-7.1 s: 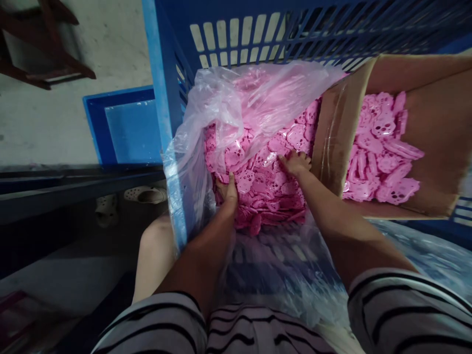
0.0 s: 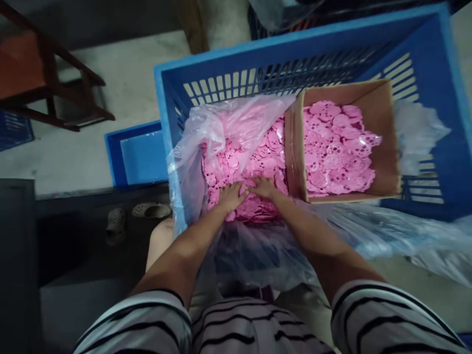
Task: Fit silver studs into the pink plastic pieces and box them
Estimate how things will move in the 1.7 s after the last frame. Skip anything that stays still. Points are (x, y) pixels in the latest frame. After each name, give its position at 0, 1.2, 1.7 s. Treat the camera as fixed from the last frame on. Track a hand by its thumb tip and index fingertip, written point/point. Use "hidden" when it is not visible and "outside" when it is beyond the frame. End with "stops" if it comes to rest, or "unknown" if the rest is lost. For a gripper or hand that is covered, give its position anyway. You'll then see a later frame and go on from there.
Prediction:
left hand: (247, 191)/(242, 181) (236, 149)/(230, 140) (244, 178)/(234, 173)

